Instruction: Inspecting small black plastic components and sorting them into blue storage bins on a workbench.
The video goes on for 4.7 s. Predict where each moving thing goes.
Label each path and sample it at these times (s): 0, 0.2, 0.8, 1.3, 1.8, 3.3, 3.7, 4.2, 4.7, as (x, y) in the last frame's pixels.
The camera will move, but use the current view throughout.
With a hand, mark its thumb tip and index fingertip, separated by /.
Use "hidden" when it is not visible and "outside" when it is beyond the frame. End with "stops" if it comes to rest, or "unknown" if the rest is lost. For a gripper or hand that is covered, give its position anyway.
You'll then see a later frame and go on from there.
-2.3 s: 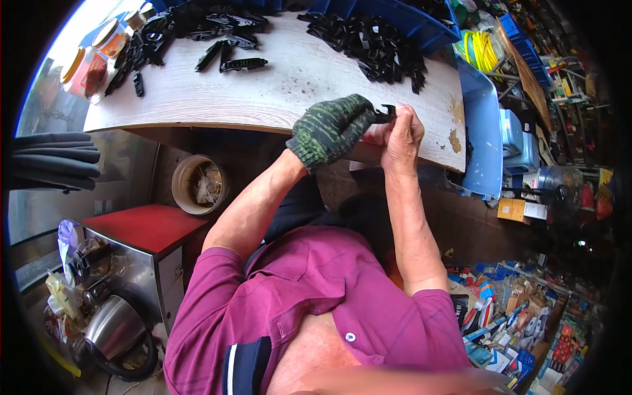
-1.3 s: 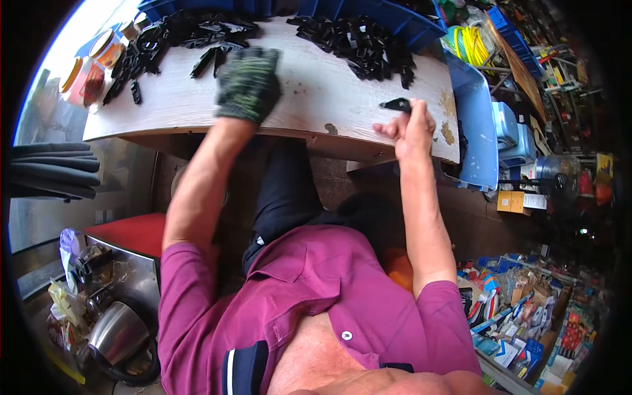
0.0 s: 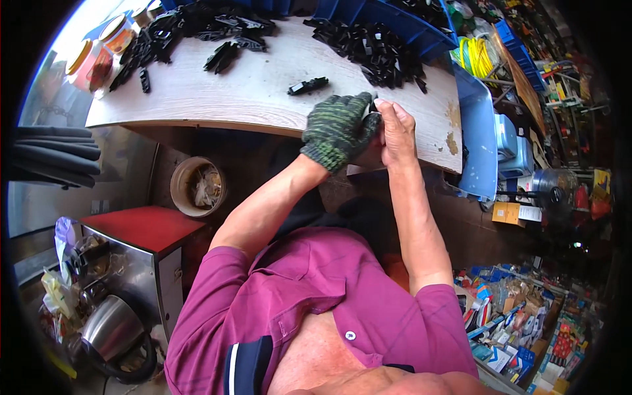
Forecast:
long black plastic component: (308, 86) (308, 86) (321, 86) (378, 123) hidden hidden hidden hidden hidden
small black plastic clip: (373, 107) (376, 105) (382, 110) (389, 114) hidden hidden hidden hidden hidden
long black plastic component: (215, 56) (215, 56) (215, 56) (215, 56) (215, 56) (281, 74) (277, 77) (277, 77) (323, 98)
small black plastic clip: hidden hidden hidden hidden hidden (421, 82) (391, 104) (372, 113) (385, 109)
left hand: (372, 119)/(366, 97) (371, 121)/(365, 108) (317, 94)/(311, 86) (369, 122)/(367, 114) (380, 115)/(380, 103) (276, 76)/(272, 60) (364, 117)/(357, 94) (362, 115)/(358, 102) (317, 104)/(315, 91)
right hand: (380, 100)/(375, 106) (378, 101)/(375, 113) (392, 100)/(385, 119) (403, 108)/(387, 110) (400, 115)/(392, 126) (416, 84)/(427, 88) (395, 95)/(394, 103) (378, 102)/(375, 116) (396, 103)/(387, 120)

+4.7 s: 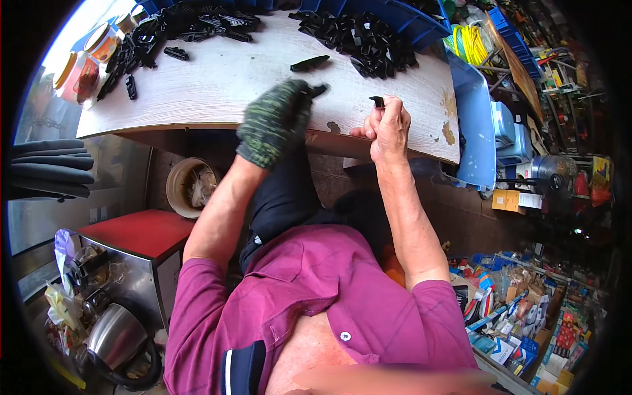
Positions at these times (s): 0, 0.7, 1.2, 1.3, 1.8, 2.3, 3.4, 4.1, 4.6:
long black plastic component: (309, 63) (309, 63) (319, 58) (320, 58) (302, 79) stops
small black plastic clip: (377, 101) (423, 97) (449, 96) (451, 100) hidden hidden hidden hidden hidden
left hand: (307, 99)/(304, 86) (375, 109)/(372, 93) (319, 61)/(311, 51) (317, 65)/(311, 54) (304, 77)/(296, 66) (303, 78)/(298, 67) stops
right hand: (389, 94)/(380, 112) (392, 106)/(384, 119) (456, 97)/(445, 106) (467, 97)/(457, 103) (389, 69)/(396, 70) (386, 68)/(396, 63) (392, 68)/(395, 72) (388, 75)/(393, 71) (398, 73)/(402, 78)

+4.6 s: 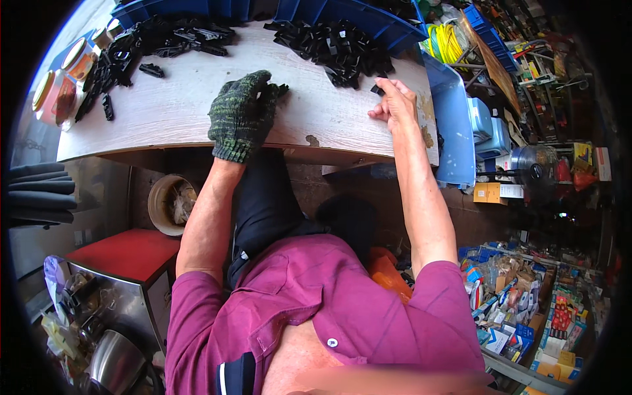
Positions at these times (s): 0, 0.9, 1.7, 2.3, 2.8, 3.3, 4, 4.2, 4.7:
long black plastic component: (279, 92) (268, 97) (320, 115) hidden hidden hidden hidden hidden hidden
small black plastic clip: hidden (331, 108) (349, 107) (389, 106) (415, 107) hidden hidden hidden hidden
small black plastic clip: (378, 90) (381, 89) (381, 89) (381, 89) (381, 89) (381, 89) (350, 103) (346, 111) (331, 104)
long black plastic component: (152, 70) (152, 70) (152, 70) (152, 70) (173, 69) (195, 69) (219, 82) stops
left hand: (275, 91)/(270, 78) (320, 120)/(323, 103) (308, 120)/(307, 107) (345, 112)/(343, 98) (187, 61)/(173, 56) (197, 77)/(189, 77) (325, 109)/(331, 86) (344, 114)/(343, 96) (322, 94)/(314, 83)
right hand: (374, 79)/(378, 83) (337, 100)/(336, 111) (362, 99)/(353, 112) (366, 106)/(363, 122) (424, 104)/(413, 123) (396, 83)/(398, 95) (358, 95)/(355, 106) (350, 97)/(344, 112) (338, 99)/(334, 103)

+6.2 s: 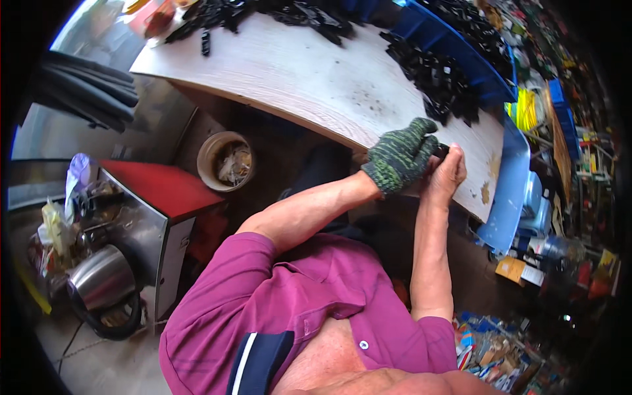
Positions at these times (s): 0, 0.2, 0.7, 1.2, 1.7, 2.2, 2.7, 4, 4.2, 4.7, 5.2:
small black plastic clip: (444, 150) (443, 150) (441, 149) (443, 150) (445, 152) (496, 170) hidden hidden hidden hidden hidden
long black plastic component: (436, 151) (435, 150) (433, 147) (434, 149) (434, 150) (495, 163) hidden hidden hidden hidden hidden
long black plastic component: (205, 42) (205, 42) (205, 42) (205, 42) (262, 60) (323, 87) (381, 94) (377, 92) (392, 105) (425, 144) (423, 143)
small black plastic clip: hidden hidden hidden hidden hidden hidden (472, 125) (427, 140) (432, 140) stops
left hand: (430, 150)/(429, 136) (446, 153)/(442, 135) (429, 137)/(427, 129) (424, 143)/(427, 128) (223, 49)/(230, 33) (308, 84)/(331, 71) (371, 97)/(373, 84) (381, 102)/(372, 86) (382, 111)/(380, 100) (416, 140)/(417, 133) (423, 142)/(427, 127)
right hand: (456, 142)/(444, 149) (457, 147)/(447, 148) (452, 143)/(440, 150) (451, 146)/(442, 154) (456, 144)/(444, 154) (511, 167)/(502, 170) (463, 120)/(471, 120) (435, 134)/(422, 145) (445, 138)/(430, 145) (444, 141)/(431, 143) (446, 149)/(436, 156)

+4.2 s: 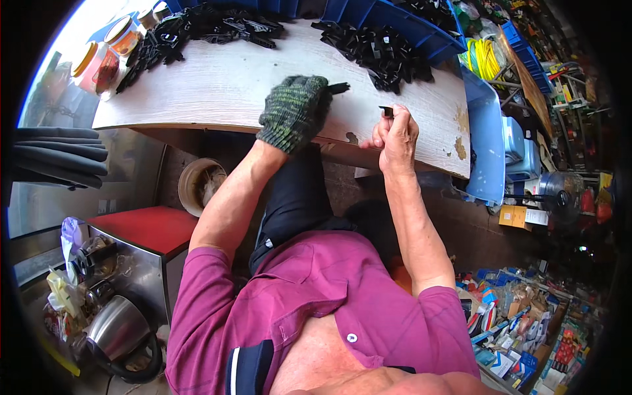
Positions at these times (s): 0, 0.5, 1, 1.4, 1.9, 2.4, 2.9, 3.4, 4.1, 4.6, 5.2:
long black plastic component: (335, 89) (378, 116) (376, 116) (374, 116) (454, 114) hidden hidden hidden hidden hidden hidden
small black plastic clip: (387, 111) (385, 114) (387, 115) (388, 116) (463, 119) hidden hidden hidden hidden hidden hidden
long black plastic component: hidden hidden hidden hidden (276, 56) (272, 52) (298, 76) (287, 74) (299, 73) (367, 113) (425, 113)
small black plastic clip: hidden hidden hidden hidden hidden hidden (395, 93) (370, 98) (366, 100) (382, 102) (436, 112)
left hand: (329, 97)/(324, 87) (369, 115)/(369, 107) (377, 115)/(377, 100) (247, 38)/(253, 26) (258, 54)/(267, 38) (268, 56)/(273, 44) (298, 78)/(302, 63) (360, 101)/(365, 85) (315, 77)/(304, 62) (353, 113)/(355, 101) (381, 111)/(381, 93)
right hand: (399, 104)/(386, 116) (399, 108)/(387, 113) (404, 115)/(395, 125) (400, 107)/(391, 122) (473, 113)/(462, 121) (395, 84)/(402, 75) (395, 83)/(398, 87) (373, 95)/(371, 97) (374, 95)/(364, 106) (395, 96)/(380, 109) (398, 102)/(389, 114)

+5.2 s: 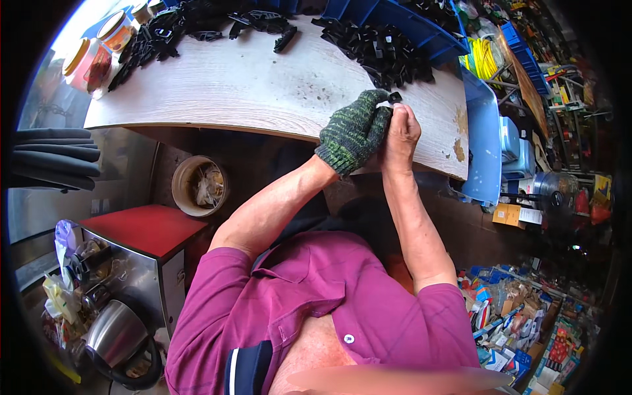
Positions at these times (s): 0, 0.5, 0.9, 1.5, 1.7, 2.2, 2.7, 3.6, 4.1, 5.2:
long black plastic component: (426, 116) (459, 119) hidden hidden hidden hidden hidden hidden hidden hidden
small black plastic clip: (436, 114) (467, 123) hidden hidden hidden hidden hidden hidden hidden hidden
long black plastic component: (285, 39) (296, 36) (300, 52) (300, 62) (300, 62) (300, 62) (321, 72) (395, 120) (383, 114) hidden
small black plastic clip: (395, 98) (395, 98) (395, 98) (400, 101) (378, 105) (379, 111) (393, 106) (401, 118) (390, 115) hidden
left hand: (382, 113)/(382, 95) (297, 41)/(283, 39) (302, 67)/(299, 56) (349, 93)/(340, 70) (380, 118)/(377, 95) (348, 98)/(345, 80) (316, 78)/(311, 70) (386, 111)/(387, 98) (375, 108)/(374, 96) (378, 132)/(383, 114)
right hand: (399, 104)/(390, 116) (474, 115)/(466, 123) (403, 99)/(408, 91) (394, 94)/(396, 101) (382, 97)/(380, 100) (384, 99)/(381, 116) (403, 99)/(391, 117) (405, 112)/(398, 126) (402, 110)/(394, 125) (372, 77)/(382, 80)

